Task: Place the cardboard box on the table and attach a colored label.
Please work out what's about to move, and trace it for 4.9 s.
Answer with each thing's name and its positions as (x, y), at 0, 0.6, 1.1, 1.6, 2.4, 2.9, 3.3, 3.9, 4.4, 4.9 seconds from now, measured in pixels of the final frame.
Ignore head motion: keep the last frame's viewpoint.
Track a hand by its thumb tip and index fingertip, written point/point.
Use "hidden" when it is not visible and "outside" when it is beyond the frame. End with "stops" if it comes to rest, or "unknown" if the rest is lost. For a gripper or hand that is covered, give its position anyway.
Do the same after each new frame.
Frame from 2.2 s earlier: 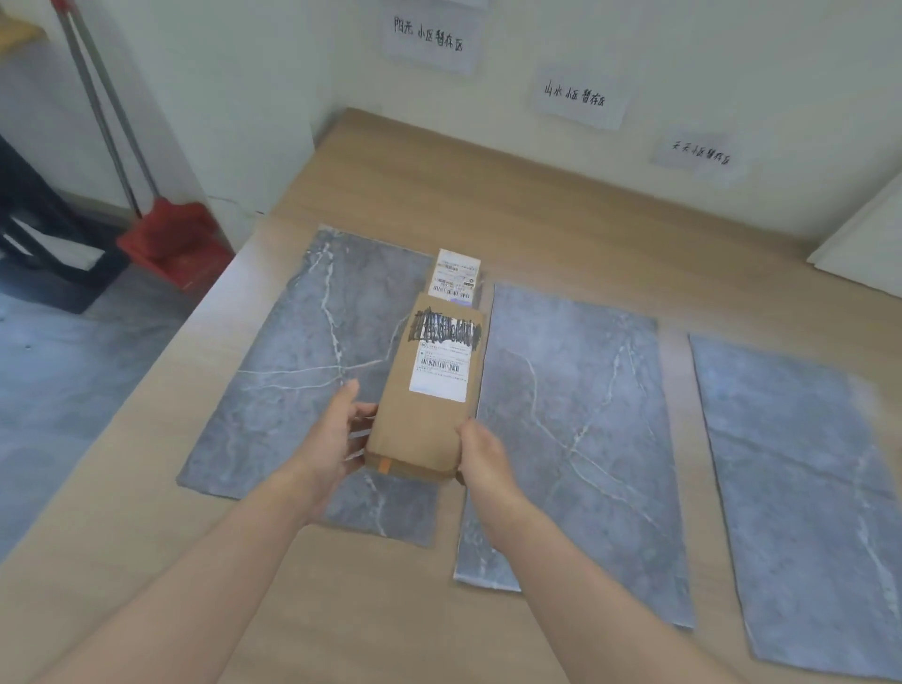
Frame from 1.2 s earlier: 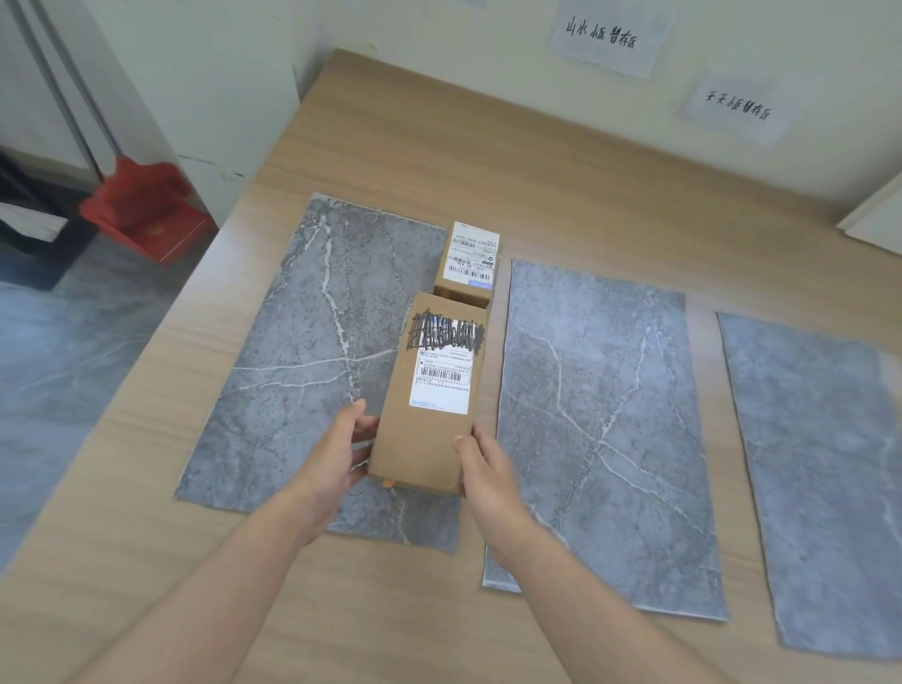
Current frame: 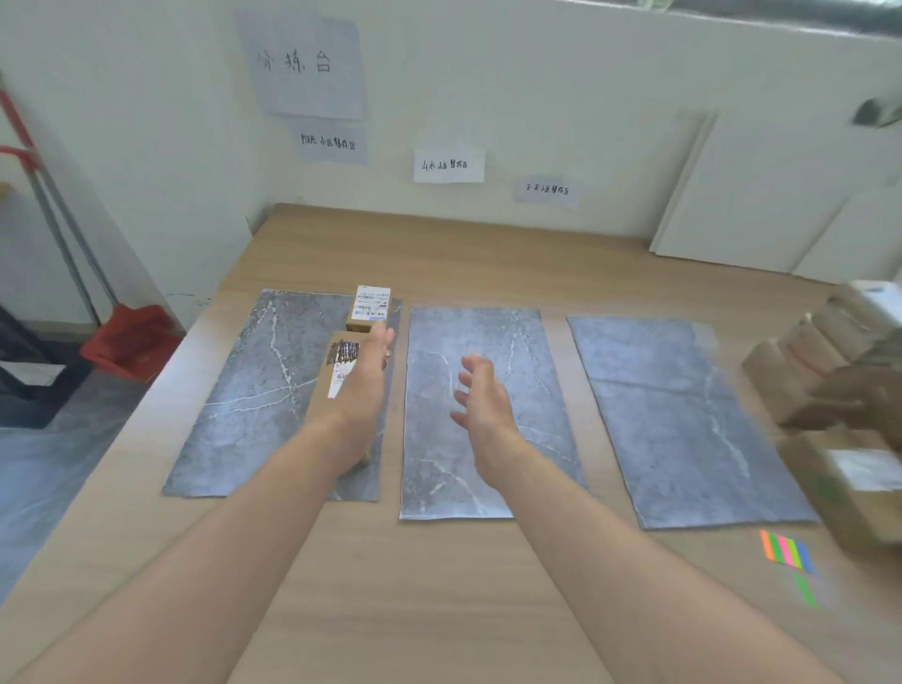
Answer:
square taped cardboard box: (850, 487) (850, 487) (850, 487) (850, 487) (850, 487) (863, 486) (868, 485) (870, 470) (828, 541) (762, 589)
left hand: (387, 312)/(401, 321) (709, 367)/(679, 363) outside outside outside (875, 446)/(850, 462) (878, 450)/(900, 472) (889, 440)/(895, 462) (841, 520)/(853, 535) (747, 581)/(756, 580)
right hand: (469, 358)/(459, 362) (816, 436)/(743, 427) outside outside outside outside outside outside outside/(900, 547) (863, 599)/(856, 618)

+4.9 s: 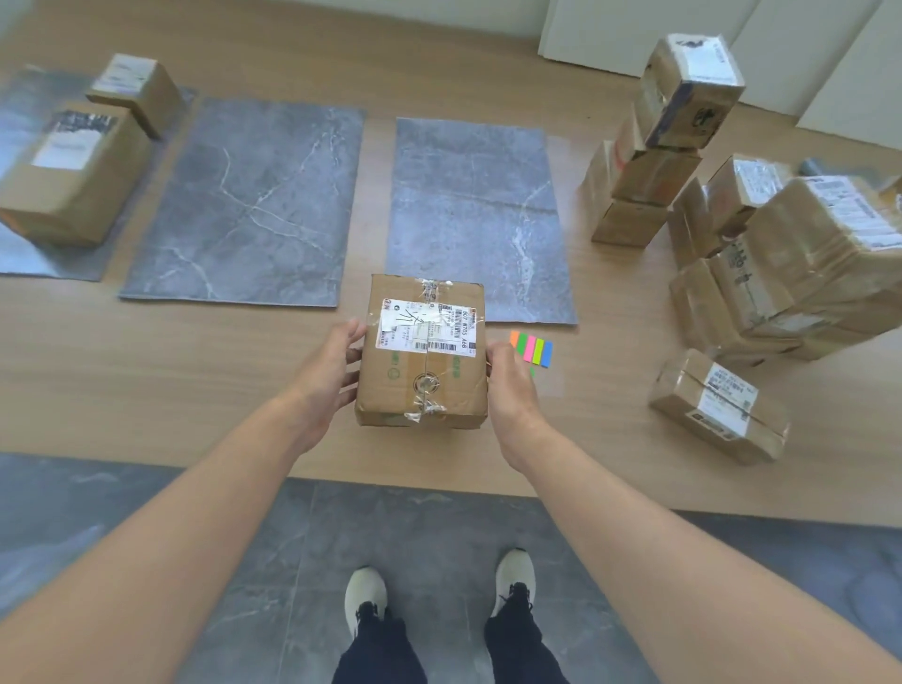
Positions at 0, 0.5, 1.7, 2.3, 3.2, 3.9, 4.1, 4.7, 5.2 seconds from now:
square taped cardboard box: (423, 351) (414, 370) stops
green sticky label: hidden hidden (530, 374) (532, 377) (563, 360) (469, 382) (389, 412) (375, 449) (373, 443)
left hand: (355, 321)/(381, 327) (367, 347)/(394, 357) (502, 347)/(516, 356) (516, 388)/(531, 384) (567, 359)/(566, 368) (464, 379)/(464, 384) (382, 401)/(384, 415) (369, 440)/(370, 449) (369, 435)/(358, 444)
right hand: (490, 350)/(475, 365) (476, 367)/(463, 365) (525, 383)/(533, 379) (536, 374)/(541, 377) (578, 365)/(579, 365) (527, 399)/(521, 380) (478, 423)/(470, 402) (401, 434)/(389, 404) (403, 437)/(387, 404)

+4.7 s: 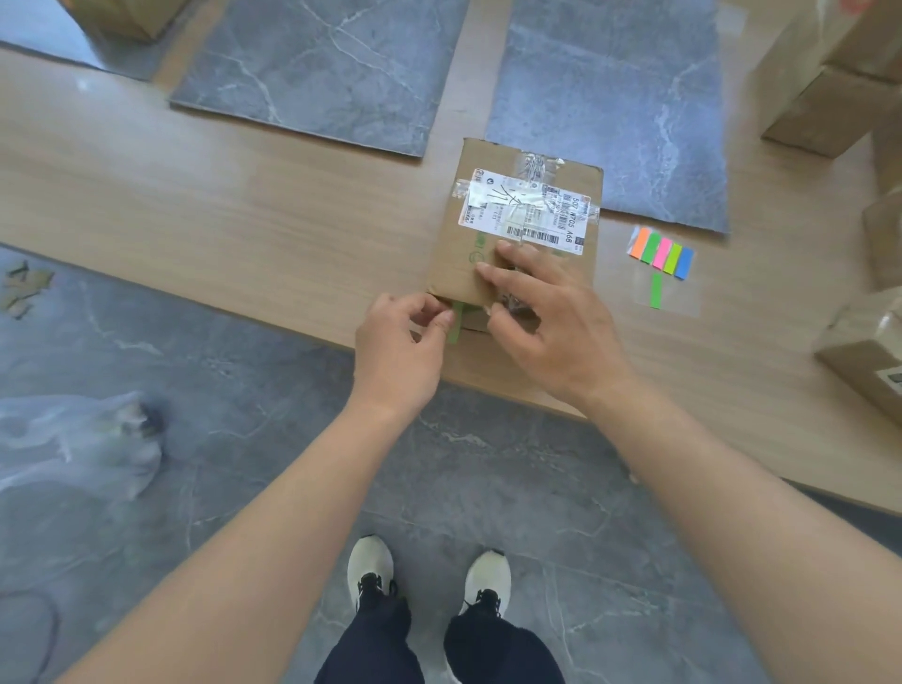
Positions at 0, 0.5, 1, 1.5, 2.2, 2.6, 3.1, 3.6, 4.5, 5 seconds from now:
square taped cardboard box: (517, 230) (517, 230) (517, 230) (515, 241) outside outside outside outside outside outside
green sticky label: (455, 322) (454, 313) (455, 312) (455, 312) (481, 116) hidden outside outside outside outside
left hand: (448, 311)/(449, 321) (450, 304)/(434, 312) (445, 282)/(451, 286) (413, 203)/(452, 236) outside unknown
right hand: (497, 305)/(483, 266) (498, 310)/(481, 268) (505, 307)/(482, 272) (606, 246)/(571, 263) outside unknown

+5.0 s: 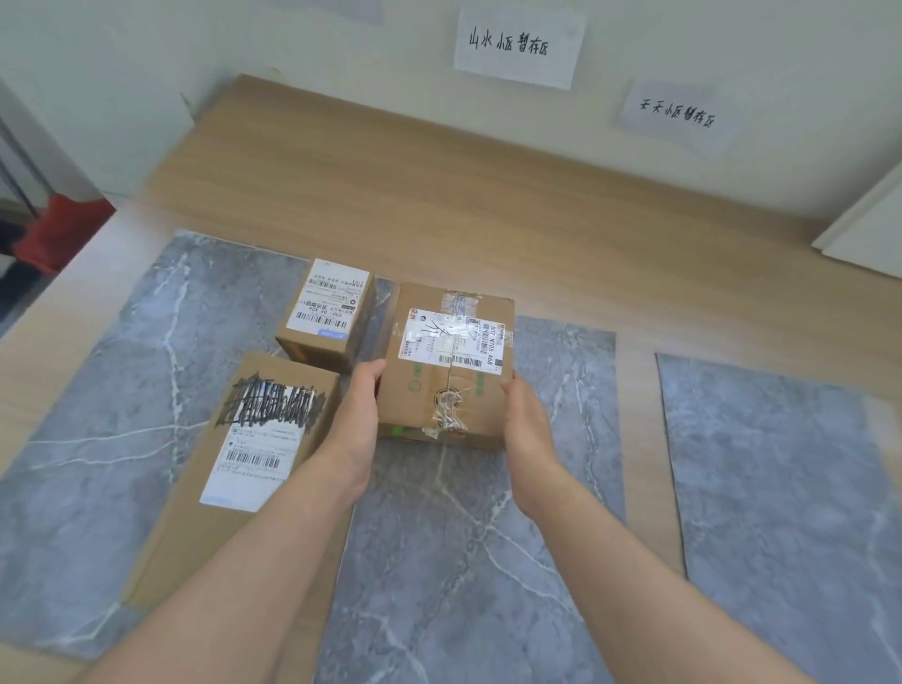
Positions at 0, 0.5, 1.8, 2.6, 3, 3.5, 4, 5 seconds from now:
square taped cardboard box: (448, 364) (436, 383) stops
left hand: (381, 358)/(423, 369) (456, 394)/(472, 368) unknown
right hand: (509, 381)/(489, 372) (570, 401)/(561, 422) unknown

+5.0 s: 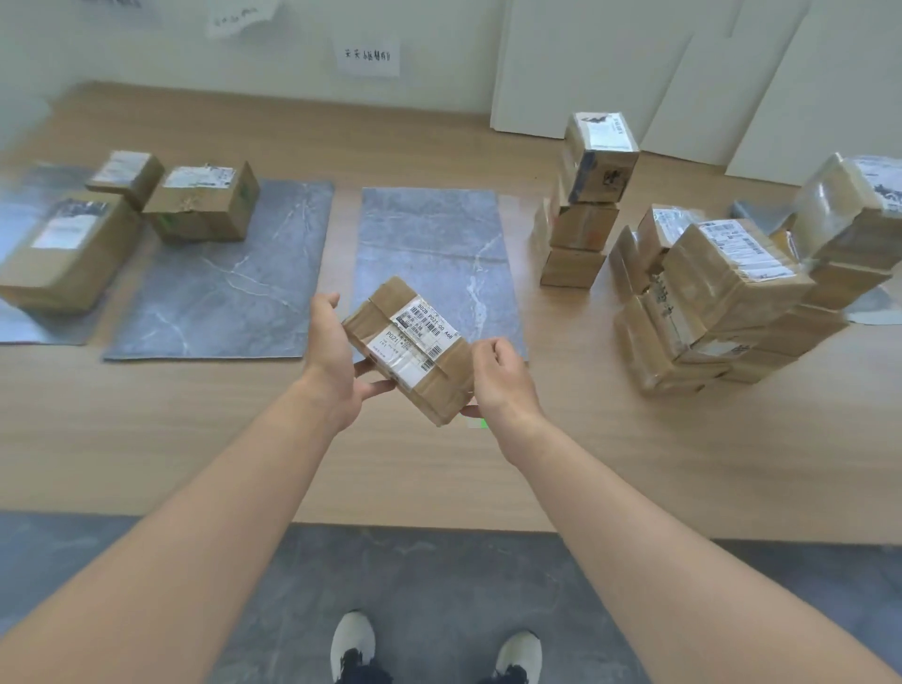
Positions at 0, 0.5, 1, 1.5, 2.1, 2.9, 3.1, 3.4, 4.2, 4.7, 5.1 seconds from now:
small oblong taped cardboard box: (410, 350) (357, 394) (360, 410) stops
green sticky label: hidden (481, 413) (481, 413) (481, 413) (481, 413) (481, 413) (481, 412) (463, 396) (337, 482) (357, 480) (355, 476)
left hand: (337, 297)/(367, 315) (290, 348)/(322, 353) (303, 372)/(326, 375) (330, 365)/(356, 365) (440, 383)/(462, 395) (471, 441)/(479, 431) (479, 434)/(482, 425) (453, 398)/(457, 403) (329, 473)/(329, 481) (347, 477)/(346, 481) (347, 471)/(333, 470)
right hand: (475, 348)/(463, 362) (398, 400)/(378, 402) (391, 415)/(372, 414) (470, 422)/(468, 423) (473, 423)/(481, 413) (504, 401)/(502, 403) (510, 394)/(511, 393) (474, 411)/(476, 407) (358, 474)/(362, 447) (365, 467)/(362, 442) (380, 461)/(361, 442)

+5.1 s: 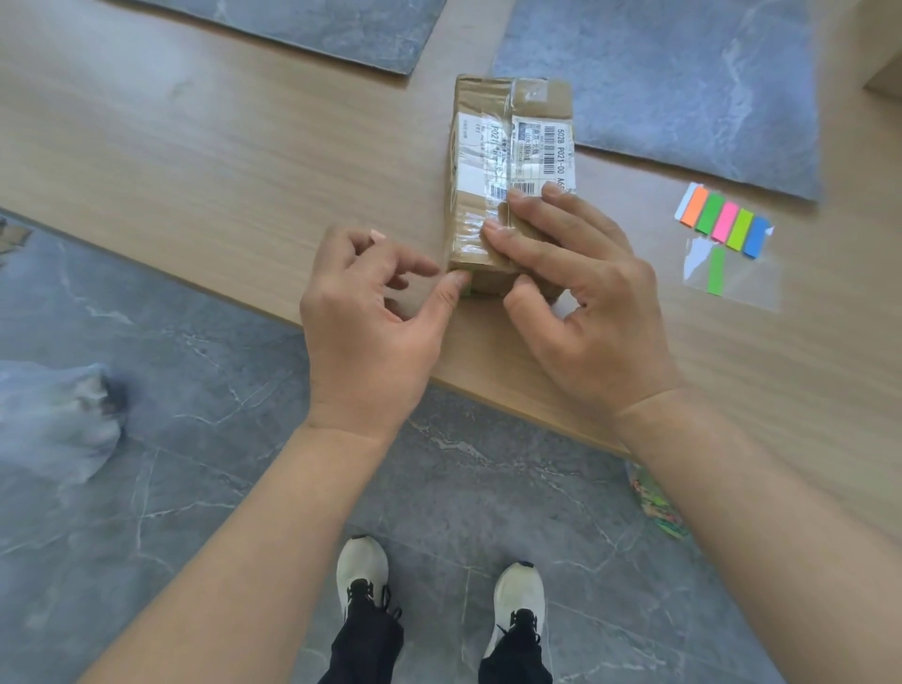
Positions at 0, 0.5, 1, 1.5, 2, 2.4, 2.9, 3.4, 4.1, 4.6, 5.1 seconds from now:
small oblong taped cardboard box: (510, 178) (510, 178) (510, 178) outside hidden hidden outside outside outside stops
green sticky label: (465, 290) (464, 285) (464, 285) outside hidden hidden outside outside outside hidden hidden
left hand: (460, 267)/(432, 259) (445, 249)/(447, 238) (396, 132)/(437, 169) outside unknown
right hand: (526, 271)/(498, 225) (532, 270)/(498, 227) (597, 177)/(554, 192) outside unknown

